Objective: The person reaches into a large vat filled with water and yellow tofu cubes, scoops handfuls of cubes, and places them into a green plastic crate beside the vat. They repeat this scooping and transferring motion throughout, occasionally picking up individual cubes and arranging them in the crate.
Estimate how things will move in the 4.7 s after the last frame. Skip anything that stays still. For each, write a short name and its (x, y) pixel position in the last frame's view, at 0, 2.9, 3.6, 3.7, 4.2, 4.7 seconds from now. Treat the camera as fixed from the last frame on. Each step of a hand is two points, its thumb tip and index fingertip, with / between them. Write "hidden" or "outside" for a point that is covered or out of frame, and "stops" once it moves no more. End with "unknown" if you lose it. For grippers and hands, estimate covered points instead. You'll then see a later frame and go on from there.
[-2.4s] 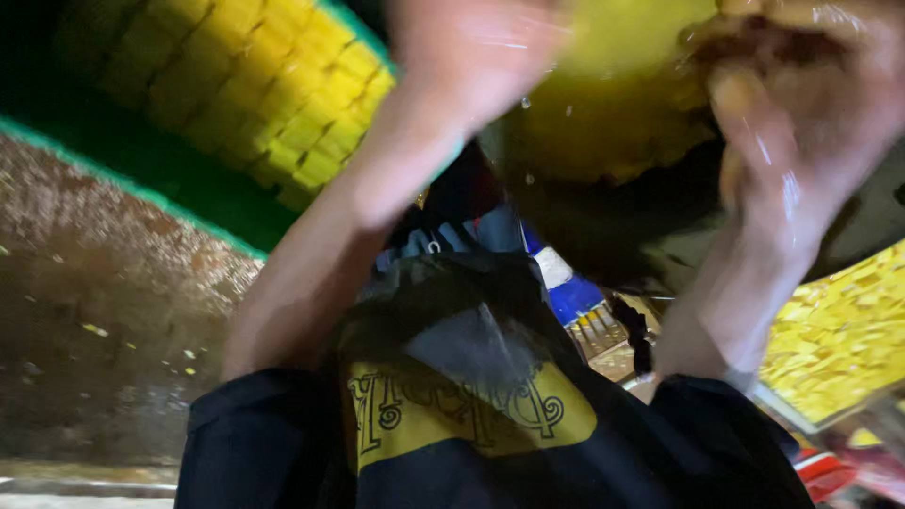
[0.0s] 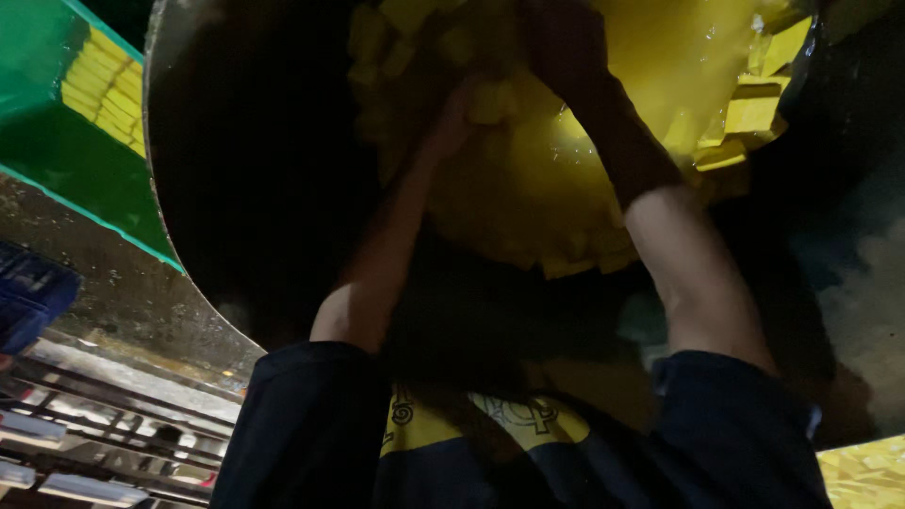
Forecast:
handful of yellow tofu cubes: (491, 102) (204, 209) (275, 250) (284, 229) (316, 214) hidden
left hand: (490, 95)/(498, 85) (165, 173)/(187, 127) (267, 186)/(297, 159) (268, 197)/(278, 170) unknown
right hand: (518, 9)/(523, 6) (435, 235)/(421, 177) (242, 275)/(225, 223) (258, 236)/(271, 212) (306, 208)/(313, 179) (542, 268)/(567, 220)

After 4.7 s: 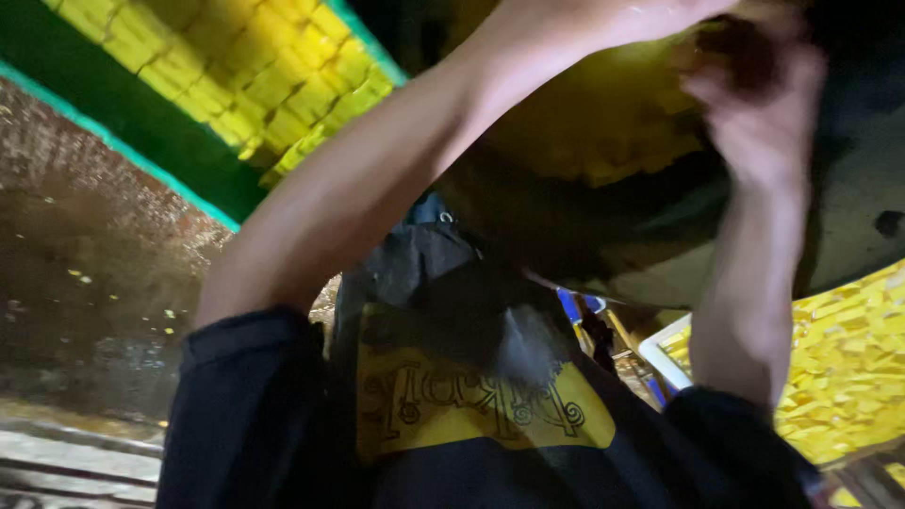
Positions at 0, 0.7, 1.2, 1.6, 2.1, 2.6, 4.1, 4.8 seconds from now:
handful of yellow tofu cubes: hidden hidden hidden outside outside outside outside (375, 102)
left hand: (682, 21)/(664, 3) (519, 103)/(514, 75) outside outside outside outside outside (306, 87)/(360, 62)
right hand: (686, 47)/outside (574, 85)/(585, 58) unknown

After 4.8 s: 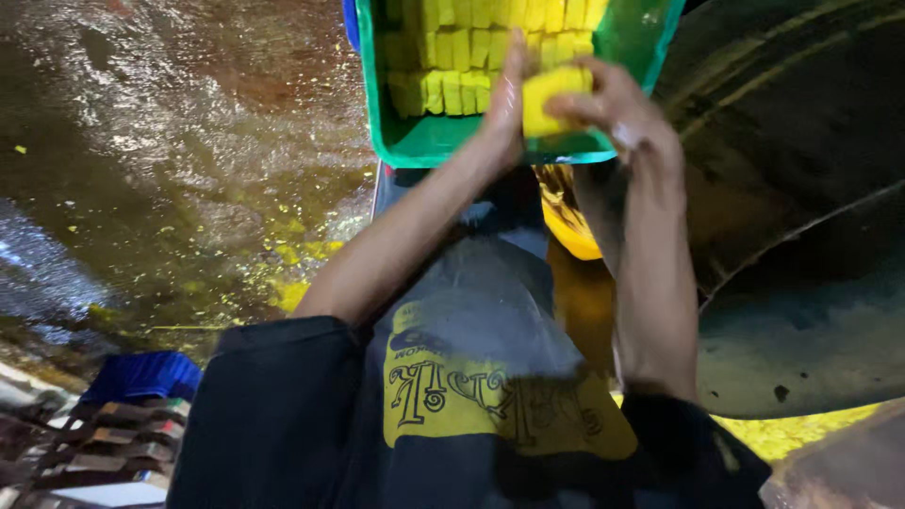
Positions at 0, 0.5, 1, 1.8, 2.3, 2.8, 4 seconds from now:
handful of yellow tofu cubes: hidden hidden hidden hidden hidden (723, 133) (763, 130)
right hand: (545, 112)/(554, 75) (555, 108)/(581, 62) (705, 210)/(719, 204) (710, 180)/(717, 181) unknown

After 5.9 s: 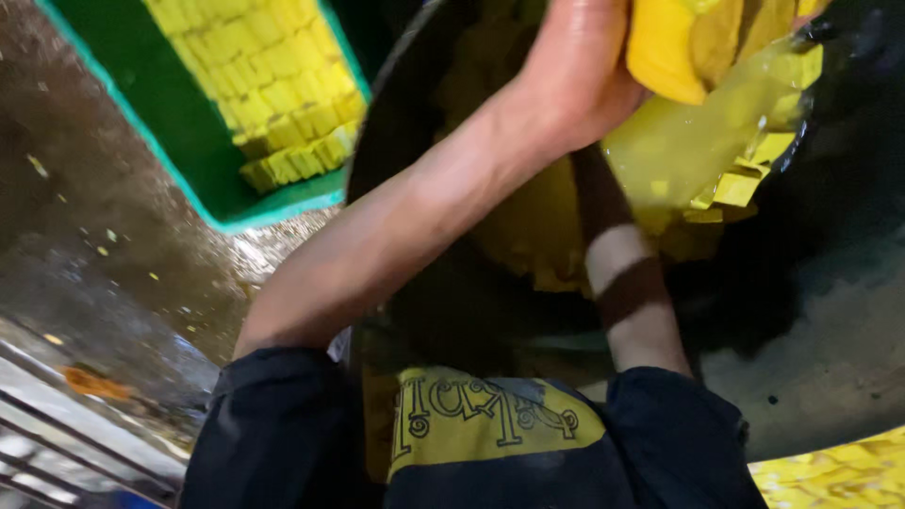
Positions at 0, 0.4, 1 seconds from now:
handful of yellow tofu cubes: (703, 42) (311, 64) (279, 159)
left hand: outside (233, 12)/outside (282, 126)/(320, 95)
right hand: (531, 74)/(541, 69) (497, 183)/(486, 138) (236, 191)/(211, 112)

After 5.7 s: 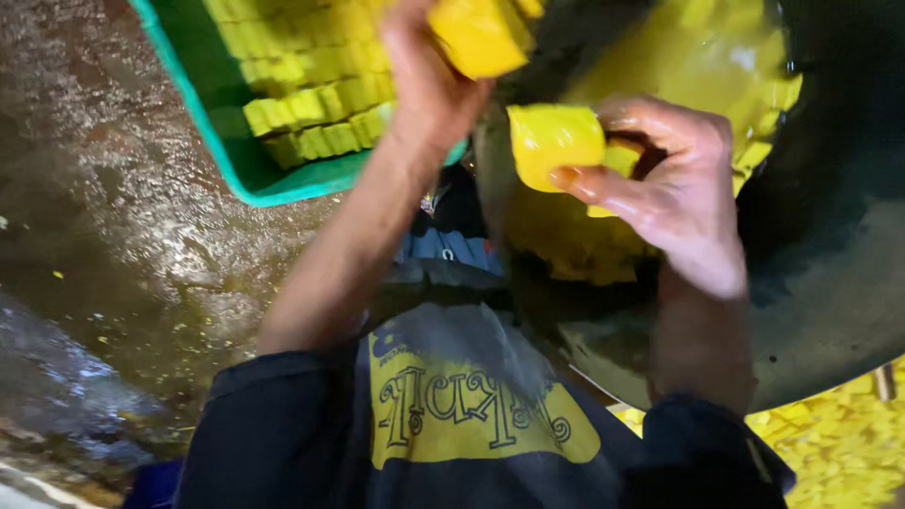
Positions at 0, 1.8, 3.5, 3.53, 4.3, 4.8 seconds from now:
right hand: (568, 173)/(577, 129) (725, 359)/(733, 353) (642, 233)/(662, 214) (629, 214)/(649, 194) (616, 138)/(625, 128) unknown

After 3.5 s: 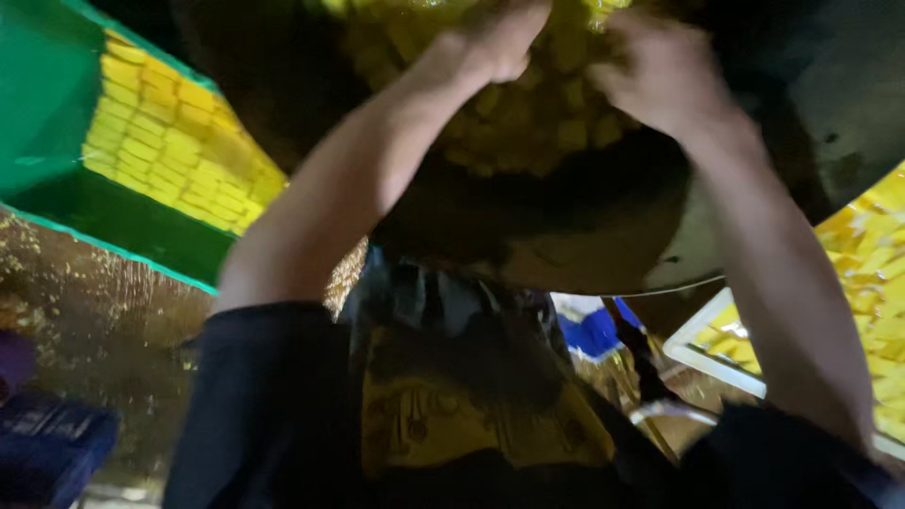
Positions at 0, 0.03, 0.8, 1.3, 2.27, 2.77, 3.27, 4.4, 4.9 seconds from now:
handful of yellow tofu cubes: hidden hidden hidden hidden hidden hidden (222, 88) (277, 143) (257, 146)
right hand: (627, 79)/(633, 41) (600, 72)/(604, 33) (530, 14)/outside unknown

